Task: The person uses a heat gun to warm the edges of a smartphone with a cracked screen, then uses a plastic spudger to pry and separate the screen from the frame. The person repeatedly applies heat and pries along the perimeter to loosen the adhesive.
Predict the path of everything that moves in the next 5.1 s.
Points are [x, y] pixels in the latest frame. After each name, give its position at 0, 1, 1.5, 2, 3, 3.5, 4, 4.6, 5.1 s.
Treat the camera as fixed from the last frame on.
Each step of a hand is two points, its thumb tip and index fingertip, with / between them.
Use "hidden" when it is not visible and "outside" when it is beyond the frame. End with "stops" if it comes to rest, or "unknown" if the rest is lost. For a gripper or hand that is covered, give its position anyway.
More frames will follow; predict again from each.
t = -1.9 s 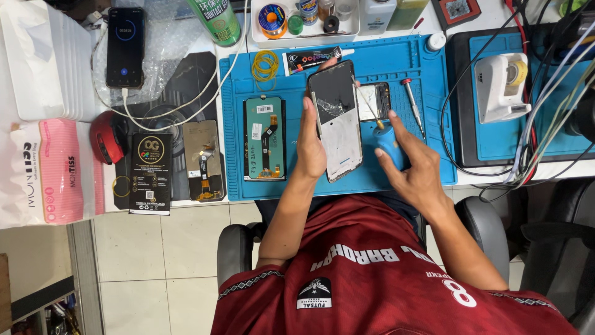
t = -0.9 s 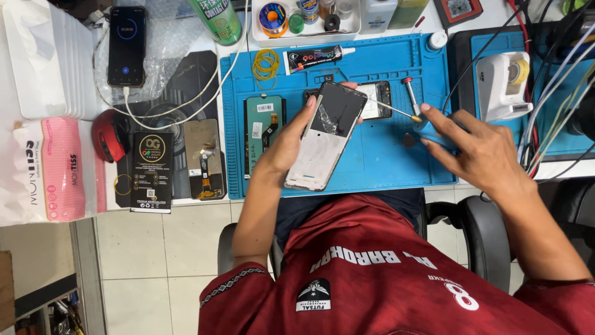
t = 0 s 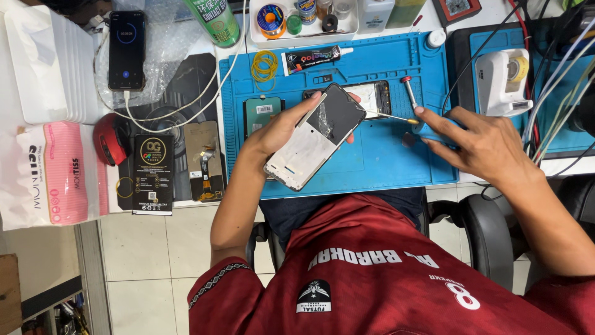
phone frame with cracked screen: [315, 137] [313, 138] [317, 141] [315, 138] [322, 130] [328, 132] [331, 132] [333, 130] [334, 128]
blue rotary tool with metal rod: [433, 131] [430, 134] [428, 133] [425, 143] [415, 149] [420, 145] [414, 149] [404, 156] [401, 159]
left hand: [321, 94]/[353, 103] [318, 93]/[352, 103] [323, 98]/[357, 108] [313, 96]/[335, 103] [314, 89]/[347, 86] [317, 94]/[346, 81] [318, 96]/[343, 77] [309, 98]/[337, 72] [309, 98]/[334, 67]
right hand: [428, 142]/[417, 107] [426, 147]/[415, 113] [422, 146]/[412, 111] [417, 156]/[408, 122] [408, 161]/[402, 128] [413, 157]/[410, 118] [407, 162]/[404, 123] [397, 164]/[401, 125] [392, 165]/[396, 128]

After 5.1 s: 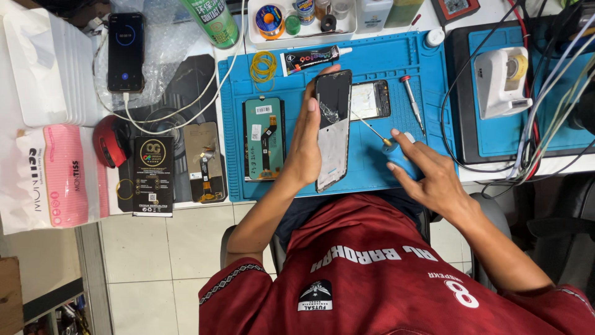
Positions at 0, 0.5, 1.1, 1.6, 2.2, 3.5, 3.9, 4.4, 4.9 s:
blue rotary tool with metal rod: [401, 159] [398, 153] [384, 159] [382, 156] [376, 173] [380, 163] [377, 165] [392, 151] [417, 143]
left hand: [308, 100]/[333, 68] [313, 102]/[336, 72] [306, 105]/[329, 70] [303, 108]/[327, 74] [297, 108]/[315, 72] [301, 107]/[322, 75] [302, 110]/[321, 73] [300, 102]/[328, 75] [295, 122]/[310, 94]
right hand: [392, 166]/[395, 129] [388, 160]/[396, 121] [374, 163]/[385, 126] [371, 163]/[384, 125] [366, 177]/[379, 141] [371, 169]/[383, 131] [368, 169]/[380, 131] [379, 157]/[393, 118] [405, 154]/[407, 114]

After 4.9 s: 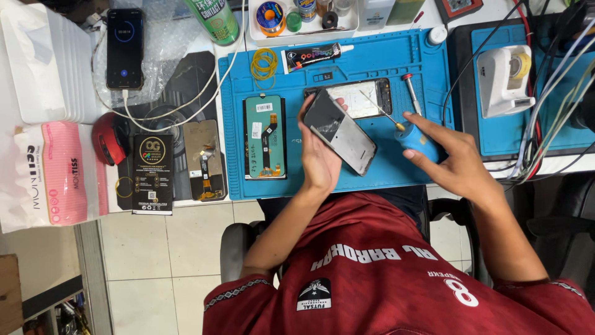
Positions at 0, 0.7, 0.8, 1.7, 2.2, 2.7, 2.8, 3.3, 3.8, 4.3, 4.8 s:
phone frame with cracked screen: [339, 131] [335, 160] [342, 162] [352, 169] stops
blue rotary tool with metal rod: [419, 143] [428, 130] [426, 129] [427, 141] [474, 130] [468, 138] [468, 141] [454, 153] [448, 159] [450, 151] [443, 149]
left hand: [298, 122]/[312, 93] [323, 184]/[296, 131] [328, 187]/[300, 137] [359, 148]/[348, 145] [335, 140]/[324, 142] [378, 151]/[386, 126] [380, 146]/[388, 126] [373, 159]/[364, 152] [357, 161]/[343, 161] [373, 155]/[371, 151] [360, 158]/[351, 158]
right hand: [408, 154]/[410, 114] [415, 146]/[409, 105] [414, 146]/[407, 104] [418, 163]/[402, 120] [466, 151]/[451, 103] [461, 159]/[446, 110] [459, 163]/[444, 114] [449, 176]/[430, 127] [446, 180]/[425, 132] [446, 168]/[431, 131] [466, 156]/[417, 136]

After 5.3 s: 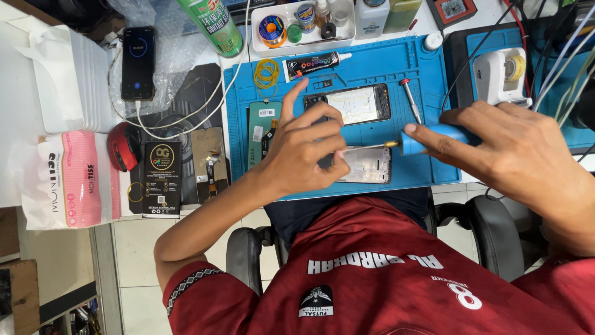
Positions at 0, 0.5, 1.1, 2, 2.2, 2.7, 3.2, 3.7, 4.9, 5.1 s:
blue rotary tool with metal rod: [433, 140] [441, 134] [445, 143] [449, 120] [447, 119] [434, 117] [425, 119] [426, 119] [421, 121] [411, 124]
flat black pack with gold OG logo: [162, 179] [162, 179] [162, 179] [162, 179] [145, 160] hidden hidden hidden hidden hidden
left hand: [337, 154]/[336, 153] [362, 145]/[365, 131] [346, 156]/[337, 154] [161, 181]/[162, 179] [149, 203]/[148, 196] [150, 179]/[152, 178] [194, 150]/[192, 148] [199, 130]/[199, 130] [256, 227]/[241, 235] [286, 223]/[277, 203]
right hand: [448, 147]/[410, 127] [445, 146]/[418, 122] [450, 156]/[424, 129] [442, 139]/[438, 94] [440, 138]/[439, 92] [427, 137]/[431, 93] [418, 137]/[420, 96] [417, 138]/[421, 99] [410, 137]/[408, 98] [403, 139]/[404, 105]

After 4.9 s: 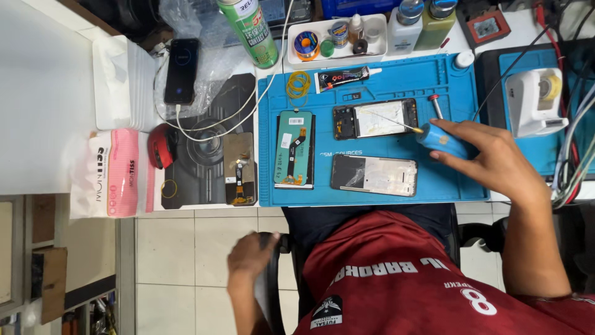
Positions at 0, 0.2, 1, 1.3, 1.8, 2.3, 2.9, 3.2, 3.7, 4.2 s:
phone frame with cracked screen: [374, 175] [374, 175] [374, 183] [376, 177] [367, 164] [343, 140] [346, 131] [345, 130] [348, 129] [331, 118]
blue rotary tool with metal rod: [444, 141] [433, 144] [480, 22] [464, 21] [466, 19] [455, 26] [455, 26] [455, 26] [454, 26] [465, 88]
left hand: [274, 232]/[258, 239] [305, 231]/[297, 210] [353, 204]/[348, 145] [359, 198]/[348, 141] [366, 183]/[345, 131] [297, 124]/[314, 88] [300, 117]/[330, 72] [301, 122]/[334, 76] [301, 116]/[344, 71] [288, 109]/[309, 62]
right hand: [432, 157]/[432, 119] [425, 158]/[427, 126] [482, 17]/[507, 1] [460, 20]/[481, 15] [459, 27]/[480, 11] [443, 68]/[466, 31] [388, 152]/[388, 147] [450, 47]/[469, 23] [463, 8]/[468, 10] [449, 113]/[477, 81]

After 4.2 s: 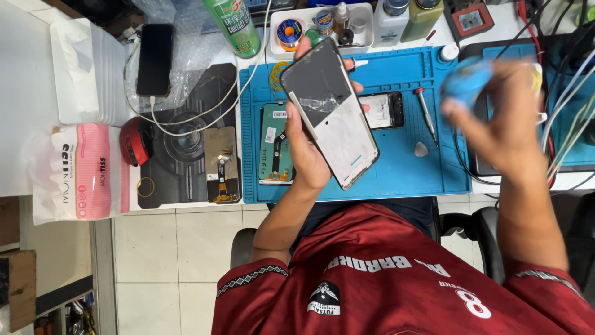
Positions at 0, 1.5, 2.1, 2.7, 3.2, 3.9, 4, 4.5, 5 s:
phone frame with cracked screen: [330, 114] [335, 119] [334, 118] [340, 123] [336, 122] [310, 122] [317, 124] [326, 118] [337, 131]
blue rotary tool with metal rod: [467, 82] [428, 144] [420, 146] [425, 143] [423, 143] [422, 135] [424, 139] [417, 149] [430, 144]
left hand: [283, 104]/[305, 52] [291, 103]/[316, 54] [287, 101]/[315, 54] [301, 104]/[324, 59] [295, 99]/[319, 51] [273, 98]/[297, 61] [272, 96]/[296, 60] [279, 99]/[303, 46] [294, 103]/[328, 56]
right hand: [447, 108]/[476, 75] [414, 164]/[418, 114] [409, 164]/[413, 116] [411, 159]/[417, 113] [411, 160]/[417, 115] [409, 159]/[413, 111] [408, 159]/[412, 110] [407, 164]/[410, 113] [417, 157]/[424, 104]

